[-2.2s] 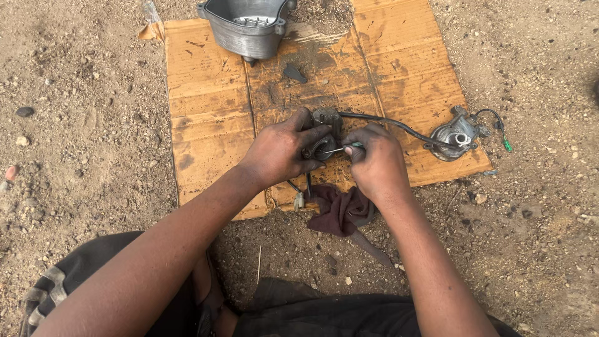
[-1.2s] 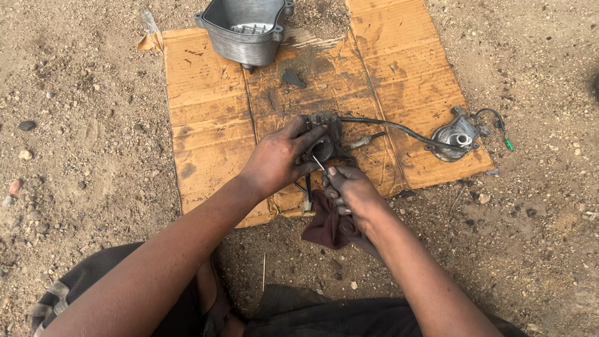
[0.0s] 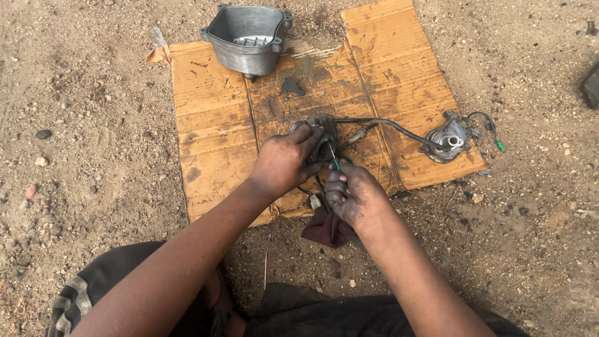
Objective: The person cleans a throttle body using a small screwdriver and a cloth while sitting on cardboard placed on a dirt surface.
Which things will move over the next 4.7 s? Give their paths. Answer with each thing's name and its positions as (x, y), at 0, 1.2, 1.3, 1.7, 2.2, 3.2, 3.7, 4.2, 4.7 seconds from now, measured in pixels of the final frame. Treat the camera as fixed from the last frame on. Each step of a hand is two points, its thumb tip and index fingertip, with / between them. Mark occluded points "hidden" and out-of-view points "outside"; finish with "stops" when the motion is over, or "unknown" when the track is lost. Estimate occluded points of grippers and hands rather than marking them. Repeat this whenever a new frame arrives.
small green-handled screwdriver: (337, 164) (351, 148) (347, 149) (355, 150) (345, 162) (370, 180) (368, 184) (383, 160) (374, 164)
right hand: (340, 162)/(335, 166) (346, 145)/(353, 147) (342, 147)/(350, 149) (351, 147)/(362, 148) (344, 155)/(350, 165) (366, 174)/(389, 186) (373, 186)/(384, 179) (395, 164)/(395, 156) (377, 153)/(390, 155)

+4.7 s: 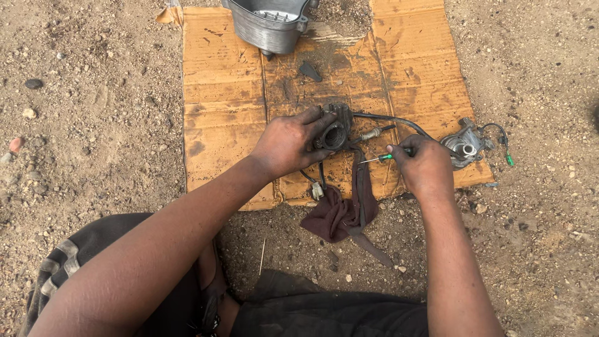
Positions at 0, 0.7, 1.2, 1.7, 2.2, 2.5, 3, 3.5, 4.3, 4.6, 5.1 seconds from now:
small green-handled screwdriver: (384, 158) (386, 157) (390, 153) (374, 145) (363, 147) (361, 146) (357, 146) (354, 148) (368, 169) stops
right hand: (388, 147)/(401, 151) (393, 150)/(400, 148) (401, 166)/(403, 153) (383, 154)/(384, 143) (365, 156)/(365, 141) (361, 151)/(360, 139) (360, 146)/(359, 142) (360, 148)/(358, 144) (393, 129)/(393, 115) (525, 132)/(527, 104) (485, 188)/(493, 175)

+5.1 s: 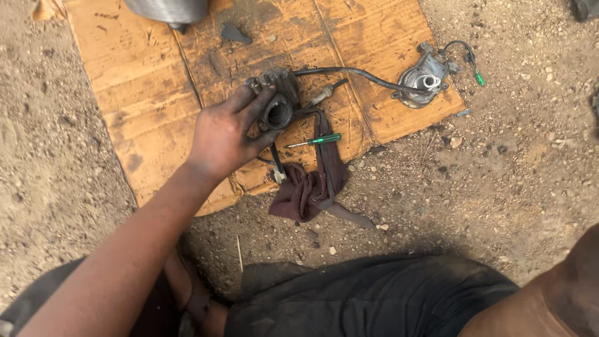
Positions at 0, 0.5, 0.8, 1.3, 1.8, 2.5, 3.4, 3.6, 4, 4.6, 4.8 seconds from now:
grimy throttle body with hoses: (277, 103) (274, 94) (261, 84) (267, 98) (264, 93) (261, 96) (264, 97) (263, 97) stops
small green-handled screwdriver: (314, 141) (314, 141) (314, 141) (314, 141) (301, 137) (327, 130) (337, 96) (338, 101) (323, 81) (275, 108) (276, 116)
left hand: (273, 138)/(270, 91) (267, 127)/(265, 77) (252, 116)/(248, 71) (262, 128)/(255, 83) (263, 128)/(254, 76) (261, 131)/(254, 77) (262, 133)/(256, 78) (262, 133)/(256, 78) (261, 133)/(255, 79) (260, 131)/(253, 78) (260, 130)/(251, 76)
right hand: (438, 129)/(446, 111) (390, 136)/(402, 117) (388, 152)/(401, 131) (385, 150)/(403, 127) (325, 152)/(322, 129) (334, 124)/(335, 119) (352, 95)/(347, 81) (354, 99)/(350, 84) (345, 84)/(345, 71) (292, 108)/(294, 101) (287, 120)/(290, 110)

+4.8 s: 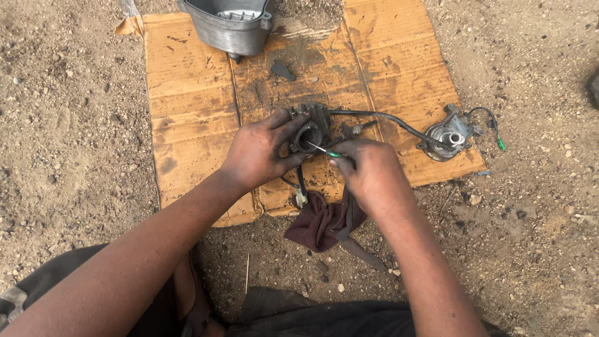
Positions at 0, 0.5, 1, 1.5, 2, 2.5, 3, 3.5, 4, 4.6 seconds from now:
grimy throttle body with hoses: (310, 131) (307, 130) (308, 130) (307, 131) (309, 130) (308, 130) (308, 131) (312, 131) (310, 131) (294, 121)
small green-handled screwdriver: (331, 154) (333, 143) (337, 142) (327, 146) (338, 138) (329, 143) (357, 136) (395, 171) (402, 145) (378, 146)
left hand: (305, 161)/(307, 114) (305, 159)/(305, 113) (305, 158)/(304, 112) (306, 159)/(305, 113) (305, 159)/(305, 111) (306, 159)/(305, 111) (305, 159)/(305, 111) (306, 160)/(307, 113) (306, 160)/(307, 112) (287, 146)/(284, 101)
right hand: (334, 157)/(337, 149) (335, 152)/(338, 143) (337, 148)/(343, 146) (328, 153)/(335, 152) (340, 145)/(346, 143) (333, 148)/(329, 144) (361, 141)/(360, 133) (401, 174)/(399, 164) (403, 151)/(402, 145) (385, 143)/(380, 139)

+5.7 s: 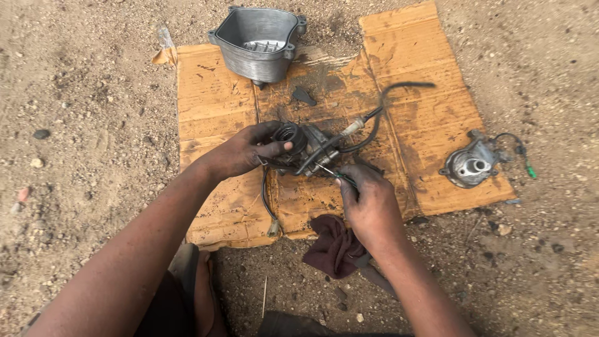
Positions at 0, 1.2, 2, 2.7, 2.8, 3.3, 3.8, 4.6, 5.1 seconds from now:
grimy throttle body with hoses: (299, 148) (314, 156) stops
small green-handled screwdriver: (337, 175) (326, 188) (342, 191) (343, 185) (341, 188) (339, 190) (326, 191) (334, 185) (338, 189)
left hand: (289, 144)/(289, 132) (308, 164)/(309, 136) (310, 162)/(311, 136) (310, 162)/(310, 137) (310, 162)/(310, 138) (309, 164)/(311, 138) (310, 163)/(310, 138) (310, 159)/(308, 135) (309, 164)/(312, 138)
right hand: (339, 178)/(342, 171) (330, 195)/(334, 188) (333, 190)/(337, 191) (335, 186)/(339, 188) (334, 186)/(339, 188) (333, 186)/(337, 185) (330, 194)/(333, 189) (333, 189)/(335, 192) (332, 192)/(336, 186)

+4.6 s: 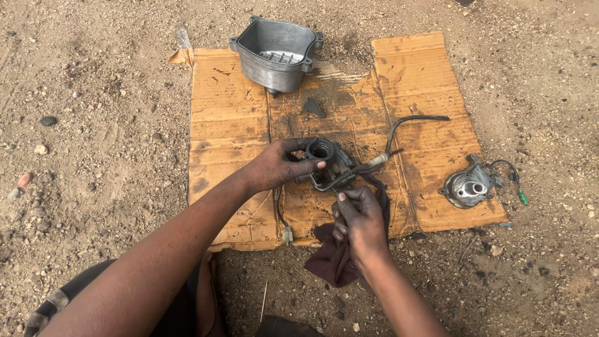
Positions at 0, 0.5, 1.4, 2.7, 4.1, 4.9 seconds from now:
small green-handled screwdriver: (341, 194) (345, 198) (346, 206) (337, 196) (342, 194) (361, 188)
right hand: (340, 198)/(341, 201) (339, 200)/(343, 195) (341, 211)/(344, 209) (339, 204)/(342, 197) (346, 193)/(346, 194) (360, 188)/(364, 190)

